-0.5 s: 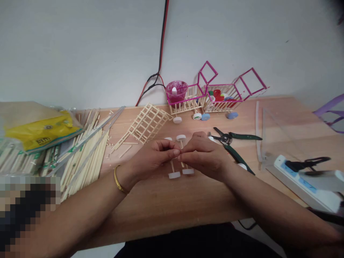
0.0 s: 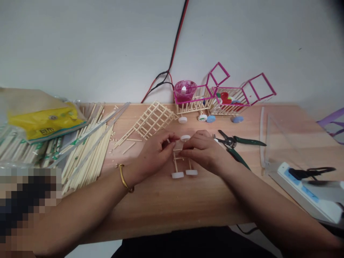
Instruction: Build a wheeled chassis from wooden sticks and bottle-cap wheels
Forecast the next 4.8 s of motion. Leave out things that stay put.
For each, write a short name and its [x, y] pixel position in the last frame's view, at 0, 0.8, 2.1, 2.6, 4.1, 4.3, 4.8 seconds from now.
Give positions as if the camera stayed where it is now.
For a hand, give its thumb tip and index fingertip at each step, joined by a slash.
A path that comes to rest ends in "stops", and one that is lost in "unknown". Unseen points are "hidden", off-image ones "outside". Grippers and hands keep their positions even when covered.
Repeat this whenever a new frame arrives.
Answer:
short wooden stick: [178, 150] [180, 142] hidden [187, 181] [184, 178] [183, 175] [180, 167]
left hand: [174, 144]/[180, 141] [175, 144]/[180, 142] [162, 156]/[160, 160] [181, 184]/[181, 186] [178, 180]/[178, 182] [179, 179]/[180, 181] [177, 171]/[178, 174]
right hand: [185, 154]/[178, 157] [192, 149]/[186, 148] [219, 148]/[214, 147] [201, 178]/[194, 168] [201, 161]/[198, 158] [201, 158]/[199, 157] [216, 149]/[213, 146]

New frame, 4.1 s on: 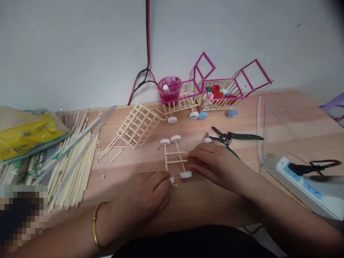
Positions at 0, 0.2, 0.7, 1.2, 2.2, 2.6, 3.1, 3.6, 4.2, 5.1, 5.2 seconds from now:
white hot glue gun: [208, 142] [208, 142] [208, 142] [210, 156] [204, 160] [202, 158] [202, 158] [203, 159] [204, 159] [214, 160] [212, 162]
short wooden stick: [174, 186] [172, 183] [167, 175] [162, 166] [160, 150] [161, 150] [161, 151] hidden hidden hidden hidden
left hand: [167, 189]/[168, 190] [168, 188]/[170, 189] [165, 180]/[166, 183] [164, 169]/[164, 169] [161, 153]/[162, 153] [161, 153]/[163, 154] [161, 154]/[163, 154] [179, 204]/[186, 199] [178, 194]/[181, 191] [178, 195]/[178, 193] [177, 196]/[176, 195]
right hand: [191, 166]/[189, 162] [191, 162]/[190, 160] [204, 153]/[202, 149] [222, 169]/[218, 156] [197, 174]/[207, 174] [195, 172]/[209, 173] [194, 172]/[207, 172] [196, 174]/[208, 173] [196, 173]/[210, 173] [205, 176]/[211, 174] [204, 179]/[212, 177]

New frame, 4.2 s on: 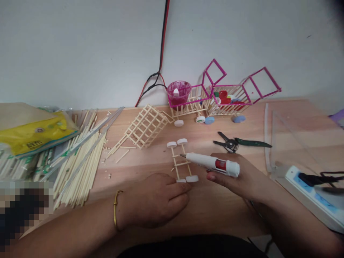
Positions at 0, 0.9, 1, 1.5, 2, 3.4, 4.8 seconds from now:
white hot glue gun: [212, 163] [223, 165] [221, 167] [217, 169] [216, 169] [217, 172] [213, 155]
left hand: [186, 198]/[187, 195] [186, 199]/[185, 197] [185, 200]/[183, 199] [184, 200]/[181, 199] [184, 199]/[181, 200] [184, 200]/[183, 198] [177, 169]/[175, 169]
right hand: [204, 177]/[218, 178] [214, 181]/[219, 179] [213, 183]/[221, 182] [211, 184]/[219, 183] [209, 184]/[218, 183] [211, 187]/[223, 185] [211, 168]/[216, 157]

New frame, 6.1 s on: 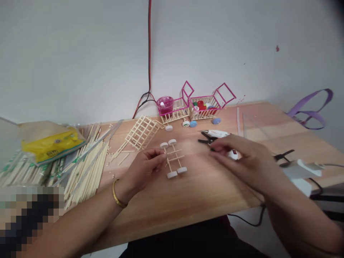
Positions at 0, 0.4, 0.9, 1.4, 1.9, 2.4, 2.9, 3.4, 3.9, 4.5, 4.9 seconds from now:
short wooden stick: [164, 152] [169, 152] [170, 155] [171, 154] stops
left hand: [168, 156]/[165, 160] [171, 154]/[169, 161] [165, 152]/[166, 153] [164, 154]/[166, 155] [164, 154]/[166, 156] [163, 154]/[166, 156] [162, 161]/[164, 161] [163, 166]/[162, 170] [139, 183]/[140, 183] [161, 156]/[158, 157] [163, 158]/[160, 154]
right hand: [213, 154]/[212, 148] [173, 163]/[169, 155] [174, 162]/[171, 153] [173, 160]/[168, 153] [173, 160]/[168, 153] [175, 160]/[169, 151] [179, 145]/[179, 143] [181, 143]/[180, 142] [183, 146]/[181, 145] [185, 145]/[185, 145] [181, 153]/[185, 151]

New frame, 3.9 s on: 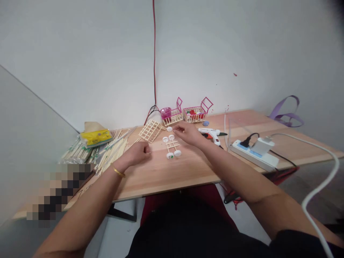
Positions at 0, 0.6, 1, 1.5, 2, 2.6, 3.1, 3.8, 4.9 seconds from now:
left hand: [147, 156]/[147, 156] [162, 141]/[160, 142] [164, 144]/[162, 142] [168, 145]/[166, 144] [168, 146]/[166, 144] [167, 145]/[165, 144] [168, 147]/[165, 143] [167, 147]/[164, 143] [170, 148]/[168, 144]
right hand: [175, 131]/[174, 132] [179, 134]/[180, 136] [176, 140]/[179, 139] [175, 147]/[175, 138] [174, 150]/[173, 138] [172, 152]/[170, 139] [173, 152]/[171, 139] [178, 142]/[176, 137] [170, 147]/[170, 146]

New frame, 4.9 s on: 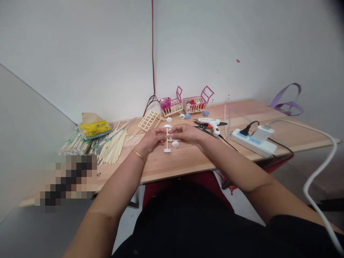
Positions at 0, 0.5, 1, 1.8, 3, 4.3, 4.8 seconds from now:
wooden stick chassis with white bottle-cap wheels: [170, 138] [169, 138] [168, 136] [168, 135] [163, 132] [163, 134] [162, 137]
left hand: [170, 137]/[168, 134] [170, 137]/[168, 134] [171, 139]/[169, 132] [171, 140]/[169, 132] [161, 134]/[158, 127] [161, 135]/[159, 128] [154, 134]/[151, 135]
right hand: [170, 137]/[170, 135] [171, 137]/[171, 137] [168, 134]/[170, 135] [169, 138]/[172, 141] [182, 132]/[182, 133] [186, 112]/[188, 118] [183, 115]/[186, 122]

